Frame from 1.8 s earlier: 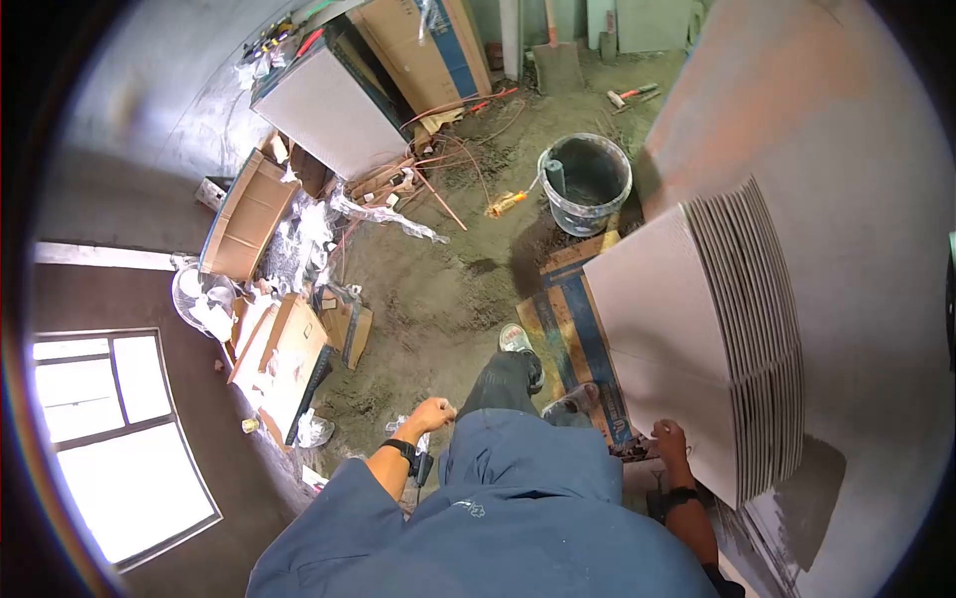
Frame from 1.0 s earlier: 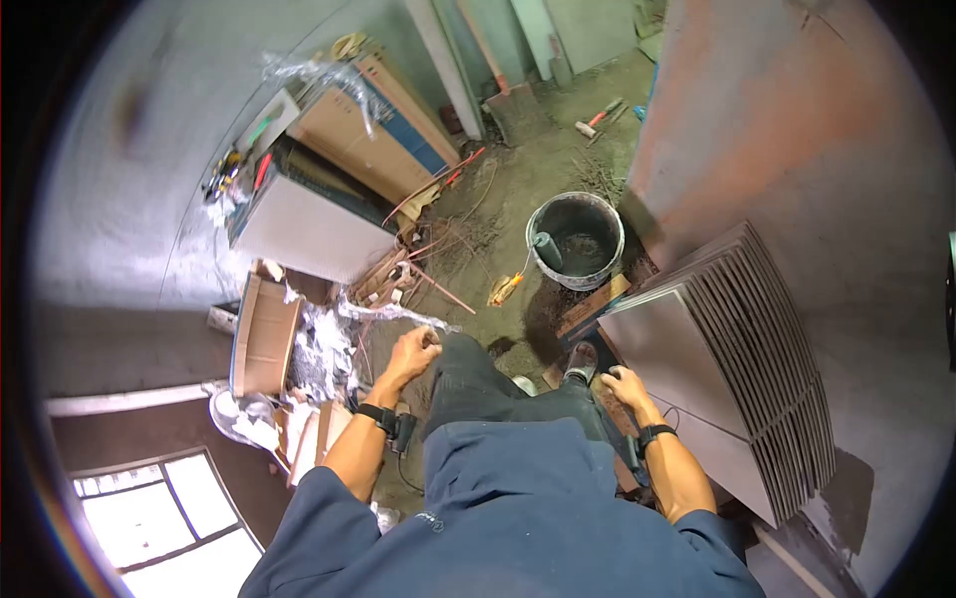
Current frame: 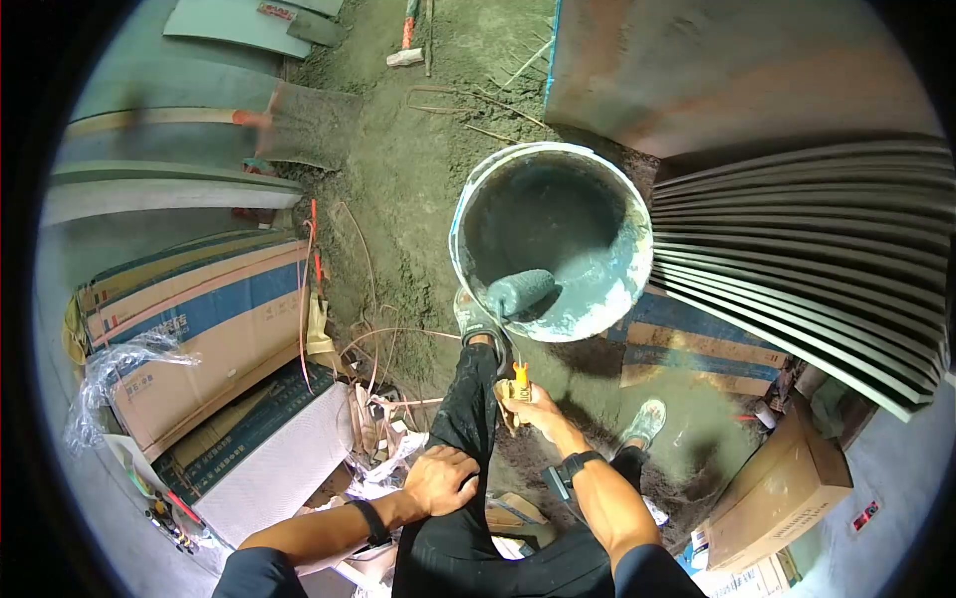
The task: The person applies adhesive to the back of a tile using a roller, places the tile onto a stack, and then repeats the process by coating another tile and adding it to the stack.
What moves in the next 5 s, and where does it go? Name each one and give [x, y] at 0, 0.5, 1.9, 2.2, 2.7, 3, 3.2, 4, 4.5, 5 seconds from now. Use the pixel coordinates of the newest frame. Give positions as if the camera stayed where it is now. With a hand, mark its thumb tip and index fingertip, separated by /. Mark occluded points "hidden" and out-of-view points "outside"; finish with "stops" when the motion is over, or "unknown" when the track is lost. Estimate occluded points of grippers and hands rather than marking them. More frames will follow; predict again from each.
paint roller with yellow handle: [515, 309] [548, 274] [534, 253] [551, 258] [550, 255] [533, 246] [544, 253] [536, 251] [535, 270] [555, 284]
left hand: [476, 484]/[474, 473] [492, 482]/[484, 473] [433, 446]/[434, 439] [435, 447]/[435, 440] [443, 445]/[442, 437] [442, 446]/[442, 439] [444, 447]/[444, 438] [449, 457]/[447, 450] [474, 476]/[469, 468] [496, 492]/[488, 485]
right hand: [506, 402]/[504, 393] [560, 384]/[577, 380] [541, 271]/[554, 272] [560, 278]/[572, 284] [554, 281]/[573, 287] [533, 263]/[545, 267] [549, 281]/[561, 284] [542, 262]/[555, 268] [556, 377]/[575, 363] [583, 387]/[591, 382]

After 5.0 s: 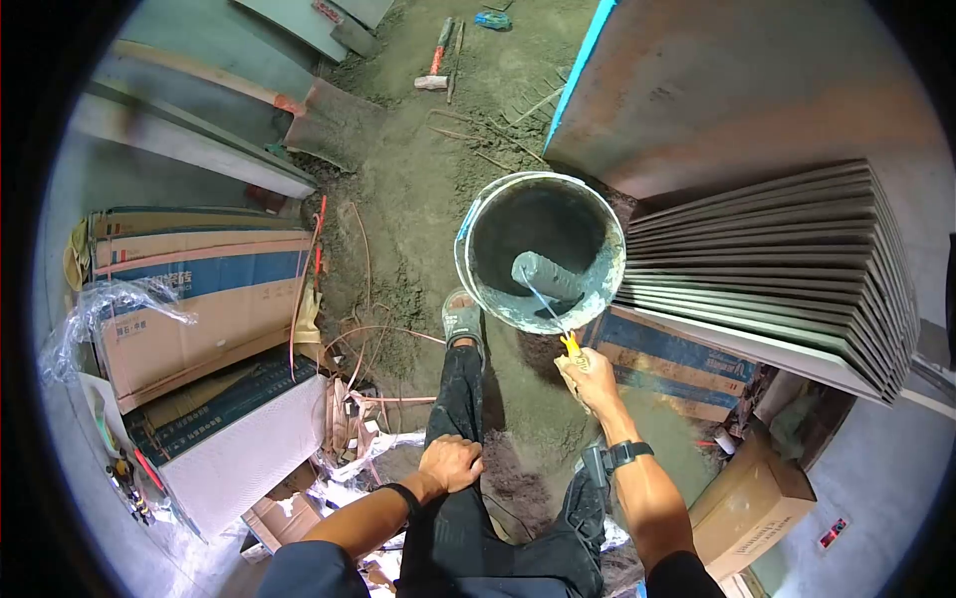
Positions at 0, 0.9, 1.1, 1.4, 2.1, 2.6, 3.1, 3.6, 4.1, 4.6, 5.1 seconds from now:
paint roller with yellow handle: [545, 284] [573, 282] [572, 282] [574, 279] [571, 280] [569, 280] [567, 277] [568, 280] [561, 283] [560, 321] [568, 308]
right hand: [564, 367]/[570, 365] [577, 367]/[578, 369] [574, 366]/[574, 367] [578, 367]/[579, 365] [569, 371]/[570, 370] [569, 370]/[571, 370] [565, 369]/[566, 368] [568, 365]/[572, 370] [566, 369]/[566, 370] [585, 424]/[596, 422] [603, 418]/[601, 413]

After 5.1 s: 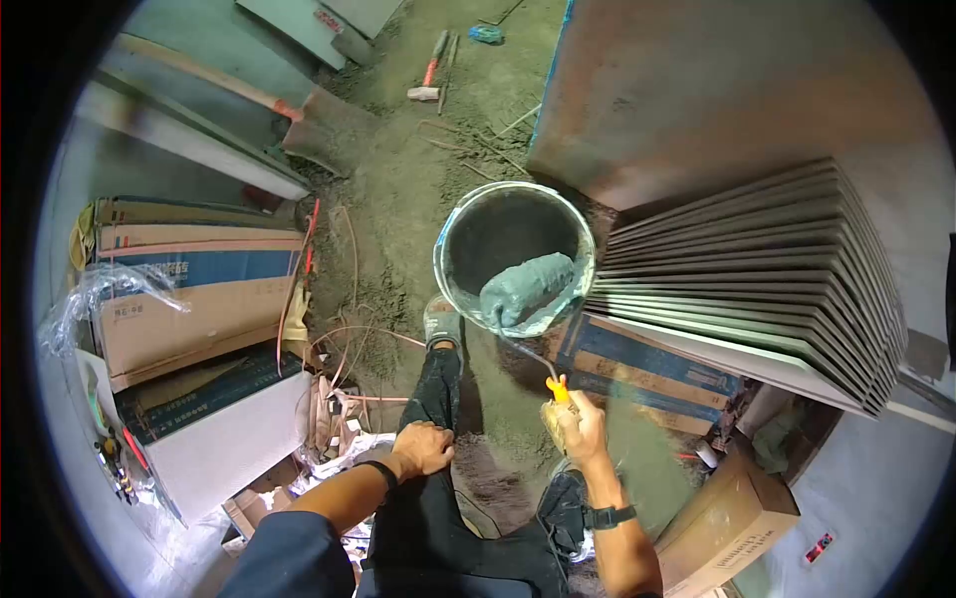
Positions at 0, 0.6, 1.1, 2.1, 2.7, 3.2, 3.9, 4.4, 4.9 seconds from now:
paint roller with yellow handle: [526, 300] [718, 432] [776, 399] [705, 366] [653, 349] [629, 341] [746, 382] [798, 403] [767, 392]
left hand: [450, 450]/[444, 445] [475, 448]/[464, 440] [475, 450]/[463, 444] [470, 451]/[460, 446] [462, 449]/[457, 445] [466, 444]/[462, 439] [471, 430]/[463, 423] [460, 409]/[453, 402] [487, 446]/[478, 441]
right hand: [556, 408]/[557, 404] [658, 556]/[678, 546] [707, 504]/[715, 498] [661, 449]/[667, 450] [624, 401]/[629, 405] [604, 376]/[610, 380] [694, 472]/[699, 471] [736, 507]/[743, 502] [726, 473]/[732, 470]

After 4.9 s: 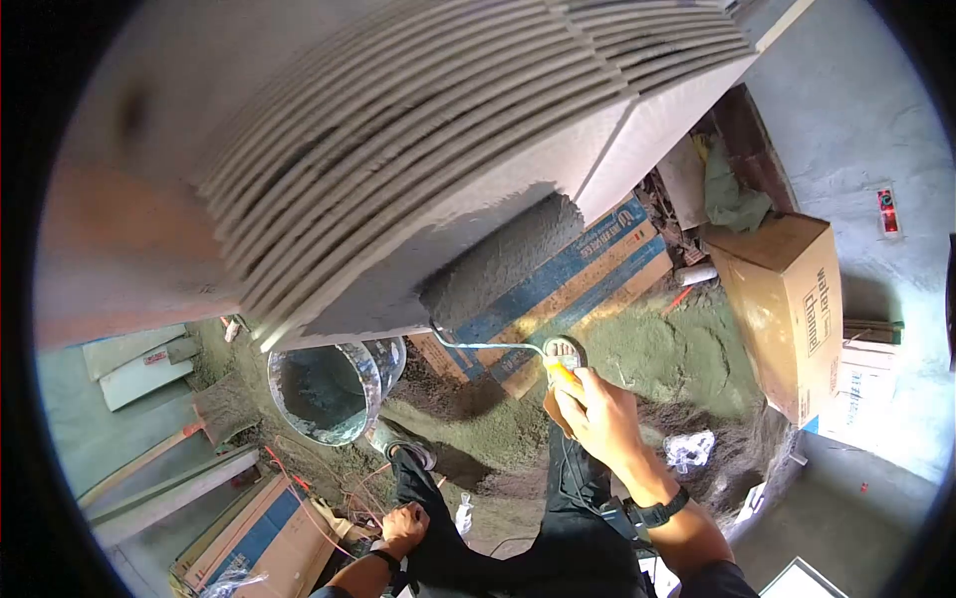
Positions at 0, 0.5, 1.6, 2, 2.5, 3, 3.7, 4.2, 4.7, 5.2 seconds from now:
paint roller with yellow handle: [502, 269] [512, 287] [521, 273] [521, 254] [530, 225] [526, 231] [513, 244] [503, 272] [508, 271] [494, 292]
right hand: [561, 394]/[572, 379] [542, 346]/[549, 341] [559, 359]/[567, 349] [587, 387]/[595, 370] [609, 397]/[625, 378] [604, 407]/[620, 385] [591, 412]/[603, 393] [556, 378]/[564, 368] [562, 380]/[568, 360] [544, 377]/[555, 370]

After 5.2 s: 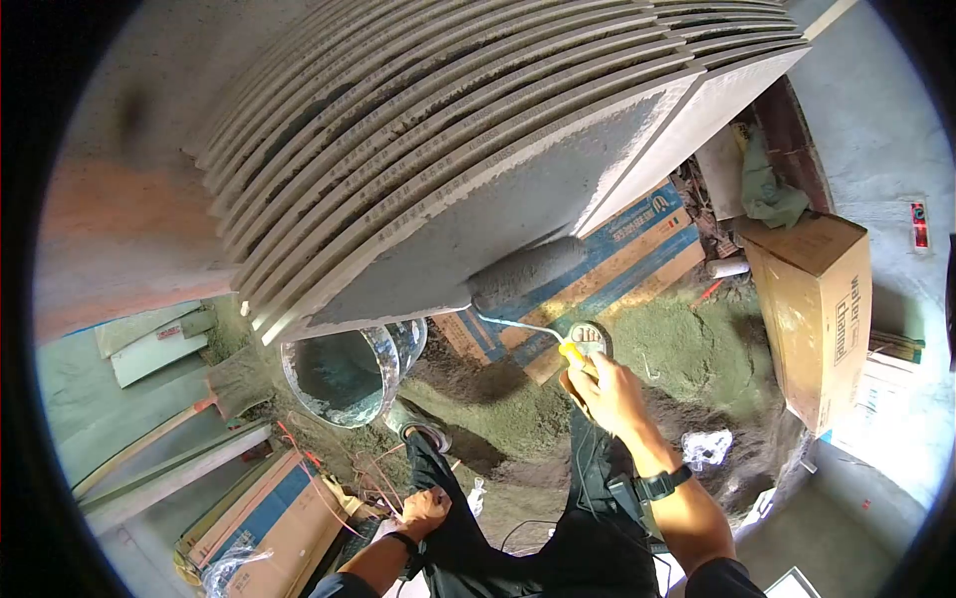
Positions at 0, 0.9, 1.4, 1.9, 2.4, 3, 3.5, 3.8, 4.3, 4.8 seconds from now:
paint roller with yellow handle: [527, 277] [419, 313] [607, 232] [604, 200] [649, 192] [685, 247] [660, 267] [605, 295] [563, 264] [541, 271]
left hand: [448, 499]/[441, 499] [374, 489]/[372, 486] [402, 506]/[397, 498] [377, 491]/[374, 488] [384, 509]/[383, 503] [374, 498]/[372, 488] [408, 483]/[402, 475] [410, 486]/[408, 481] [415, 515]/[410, 501] [436, 497]/[431, 487]
right hand: [576, 372]/[588, 365] [437, 494]/[425, 499] [597, 369]/[579, 376] [610, 461]/[564, 478] [640, 414]/[612, 444] [663, 405]/[645, 430] [659, 418]/[637, 426] [598, 398]/[596, 383] [574, 357]/[574, 337] [544, 327]/[543, 311]

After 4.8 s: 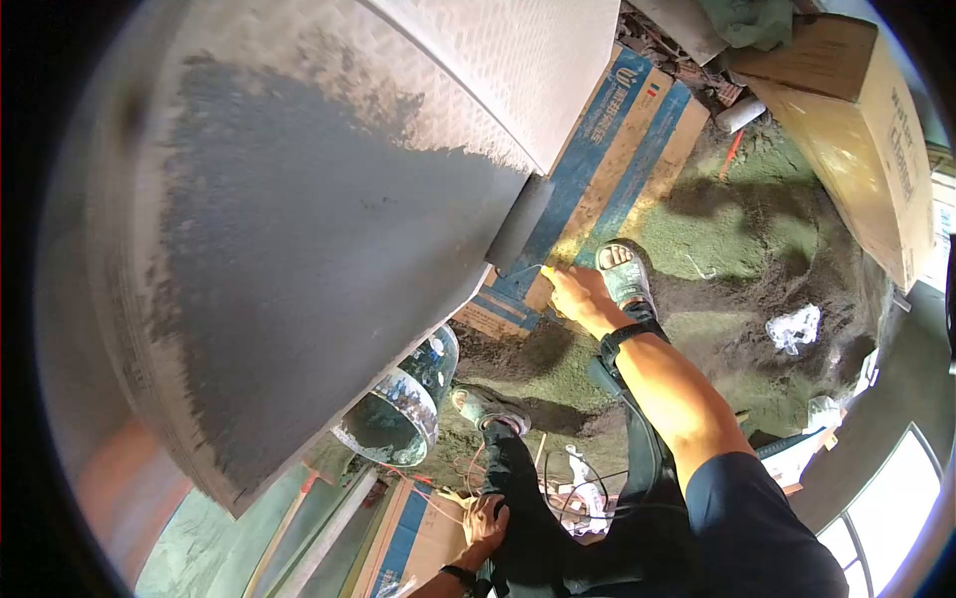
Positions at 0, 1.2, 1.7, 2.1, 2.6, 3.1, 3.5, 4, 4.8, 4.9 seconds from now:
paint roller with yellow handle: [518, 229] [430, 269] [463, 259] [376, 281] [357, 288] [286, 333] [427, 265] [503, 237] [500, 255] [506, 253]
left hand: [507, 508]/[501, 497] [515, 512]/[506, 499] [521, 512]/[512, 497] [528, 516]/[517, 500] [529, 516]/[518, 499] [530, 513]/[517, 494] [526, 517]/[514, 500] [530, 517]/[520, 500] [510, 519]/[502, 506] [511, 516]/[503, 504]
right hand: [550, 289]/[542, 272] [594, 424]/[582, 392] [604, 389]/[606, 365] [619, 472]/[623, 435] [636, 480]/[640, 440] [629, 532]/[641, 501] [616, 415]/[620, 383] [600, 317]/[608, 312] [554, 319]/[544, 306] [548, 311]/[537, 298]

